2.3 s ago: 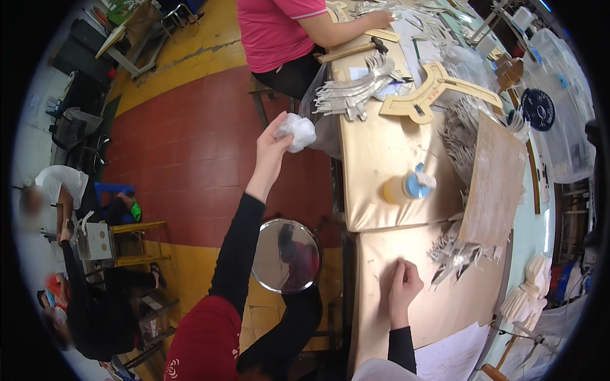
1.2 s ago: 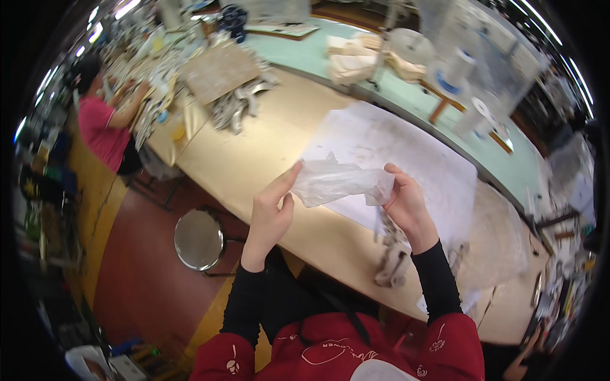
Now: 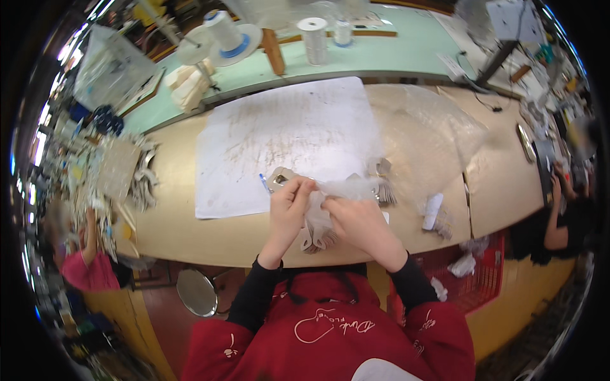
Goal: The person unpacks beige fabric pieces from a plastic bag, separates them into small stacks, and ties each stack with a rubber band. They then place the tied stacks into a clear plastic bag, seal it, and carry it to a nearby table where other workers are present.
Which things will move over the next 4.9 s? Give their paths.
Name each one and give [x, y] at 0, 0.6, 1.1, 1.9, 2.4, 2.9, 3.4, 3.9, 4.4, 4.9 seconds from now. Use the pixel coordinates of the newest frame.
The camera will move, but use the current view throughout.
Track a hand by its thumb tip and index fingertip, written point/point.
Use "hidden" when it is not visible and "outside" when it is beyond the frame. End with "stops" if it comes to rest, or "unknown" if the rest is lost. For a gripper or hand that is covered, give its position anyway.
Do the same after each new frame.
small translucent plastic bag: [335, 195] [376, 208] [389, 203] [371, 197] [339, 194] [338, 199] [344, 211] stops
beige fabric bundle with white label: [437, 215] [437, 215] [468, 225] [353, 216] [339, 196] [339, 201] hidden hidden hidden hidden
left hand: [313, 186]/[317, 191] [341, 206]/[349, 198] [358, 208]/[371, 193] [335, 219]/[350, 190] [318, 211]/[331, 183] [306, 207]/[320, 180] [312, 195]/[316, 192] [309, 192]/[313, 186] [306, 207]/[308, 198] [311, 181]/[317, 190]
right hand: [332, 214]/[329, 201] [428, 213]/[452, 197] [455, 233]/[471, 214] [353, 235]/[363, 195] [372, 210]/[370, 194] [369, 204]/[367, 204] [348, 228]/[354, 217] [333, 242]/[326, 227] [362, 237]/[367, 232] [371, 225]/[377, 223]

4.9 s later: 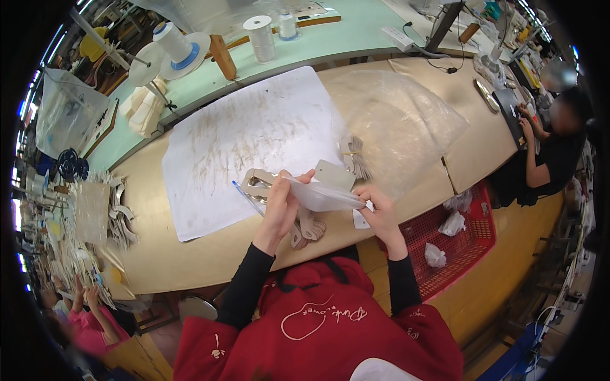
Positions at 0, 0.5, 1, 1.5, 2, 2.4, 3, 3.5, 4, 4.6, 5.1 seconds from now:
small translucent plastic bag: [324, 196] [322, 205] [318, 214] [326, 213] [317, 213] [314, 206] [320, 222] [307, 216] [310, 216] [308, 220] [321, 220]
left hand: [285, 175]/[293, 183] [320, 195]/[326, 185] [319, 195]/[326, 198] [322, 203]/[326, 195] [317, 196]/[323, 201] [308, 193]/[312, 193] [319, 207]/[321, 210] [303, 206]/[304, 202] [302, 216]/[305, 218] [301, 214]/[305, 217] [303, 208]/[305, 205]
right hand: [355, 205]/[361, 201] [334, 194]/[336, 191] [325, 208]/[322, 195] [329, 190]/[330, 188] [325, 208]/[331, 203] [328, 213]/[333, 218] [324, 199]/[325, 202] [312, 212]/[313, 206] [318, 209]/[319, 205] [313, 222]/[318, 218] [316, 220]/[324, 199]

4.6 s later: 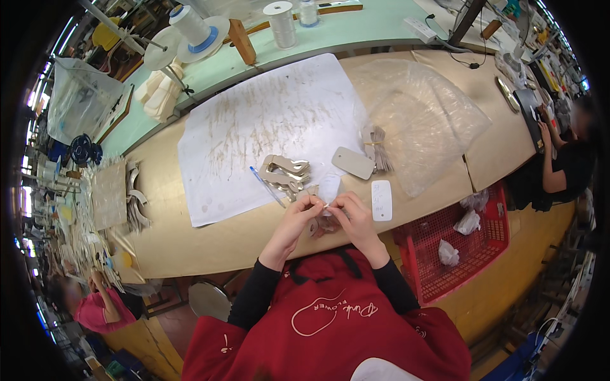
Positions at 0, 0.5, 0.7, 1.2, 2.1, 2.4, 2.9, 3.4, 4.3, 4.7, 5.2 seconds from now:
small translucent plastic bag: [327, 210] [320, 208] [367, 202] [476, 218] hidden hidden hidden hidden [480, 238] stops
large clear plastic bag: [421, 120] [421, 120] [421, 120] [421, 120] [458, 63] [406, 144] [380, 142] [250, 137] [222, 168] [223, 165] [231, 163]
rubber-banded bundle of beige fabric pieces: [376, 149] [376, 149] [376, 149] [376, 149] [376, 149] [385, 149] [403, 150] [428, 152] [233, 153] [233, 157] [233, 151]
white label card: [381, 200] [381, 200] [381, 200] [381, 200] [381, 200] [381, 200] [381, 200] [381, 200] [378, 198] [383, 185] [356, 177]
left hand: [320, 203]/[323, 206] [321, 197]/[324, 194] [323, 192]/[326, 189] [307, 192]/[311, 191] [315, 147]/[278, 112] [320, 139]/[300, 87] [299, 141]/[311, 126] [205, 166]/[185, 130] [157, 218]/[136, 180] [188, 195]/[162, 152] [181, 223]/[166, 186]
right hand: [331, 212]/[336, 208] [334, 210]/[343, 189] [396, 204]/[403, 192] [491, 219]/[492, 229] [413, 111]/[394, 95] [385, 124]/[364, 101] [413, 138]/[408, 106] [433, 154]/[425, 119] [376, 199]/[384, 177] [383, 178]/[389, 168] [360, 166]/[353, 154]

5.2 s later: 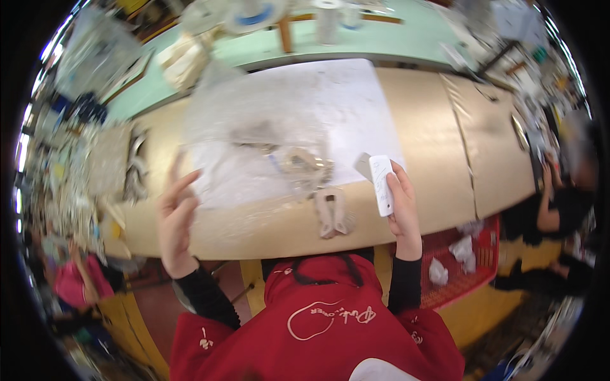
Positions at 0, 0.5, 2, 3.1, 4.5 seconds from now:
large clear plastic bag: [255, 148] [235, 163] [235, 163] [308, 154] [270, 150]
rubber-banded bundle of beige fabric pieces: [257, 135] [236, 148] hidden hidden hidden
white label card: [382, 185] [244, 147] hidden hidden hidden
stack of curved beige fabric pieces: [333, 212] [333, 212] [229, 193] hidden hidden
stack of shiny gold-beige fabric pieces: [303, 167] hidden [235, 155] [346, 166] [283, 198]
left hand: [193, 202]/[181, 158] [197, 223]/[164, 166] [199, 214]/[154, 153] [222, 218]/[208, 201] [224, 178]/[227, 173]
right hand: [386, 175]/[380, 162] [286, 169]/[294, 138] [257, 193]/[249, 133] [372, 168]/[374, 147] [272, 170]/[265, 148]

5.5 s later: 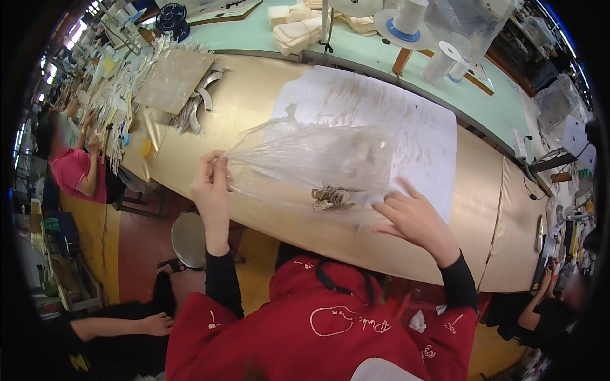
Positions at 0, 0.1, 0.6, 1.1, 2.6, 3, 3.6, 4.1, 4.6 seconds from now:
large clear plastic bag: [315, 167] [320, 168] [349, 163] [365, 172] [353, 171] [354, 166] [356, 168] [341, 170] [342, 180]
left hand: [226, 158]/[228, 156] [224, 154]/[226, 149] [264, 157]/[276, 146] [289, 171]/[292, 155] [369, 200]/[379, 192] [344, 179]/[355, 179] [340, 187]/[348, 195] [289, 163]/[297, 170] [294, 177]/[315, 184]
right hand: [379, 217]/[376, 201] [396, 222]/[393, 211] [446, 173]/[448, 166] [454, 185]/[458, 185] [361, 190]/[368, 166] [349, 196]/[347, 189] [357, 200]/[368, 195] [331, 223]/[338, 234] [356, 206]/[346, 200]

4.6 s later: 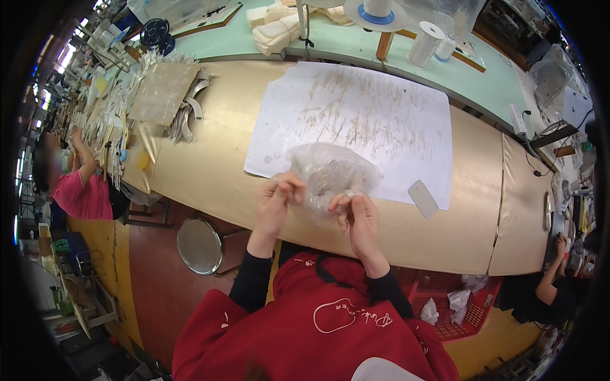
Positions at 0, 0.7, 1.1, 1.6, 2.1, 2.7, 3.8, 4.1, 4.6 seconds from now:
large clear plastic bag: [330, 177] [331, 190] [337, 188] [338, 184] [333, 184] [331, 189] [191, 339] [250, 323] [200, 313]
blue ballpoint pen: [361, 200] [361, 200] [361, 200] [361, 200] [361, 200] hidden hidden [273, 184] [192, 307]
left hand: [279, 180]/[302, 185] [315, 198]/[323, 197] [306, 201]/[314, 200] [301, 208]/[303, 208] [288, 203]/[294, 208] [298, 206]/[297, 206] [184, 330]/[180, 328] [228, 324]/[225, 320] [201, 312]/[211, 301]
right hand: [348, 202]/[336, 198] [333, 209]/[335, 199] [316, 216]/[319, 207] [320, 218]/[329, 199] [311, 232]/[318, 235] [318, 243]/[321, 238] [341, 195]/[338, 192] [267, 190]/[264, 186] [195, 309]/[190, 308]

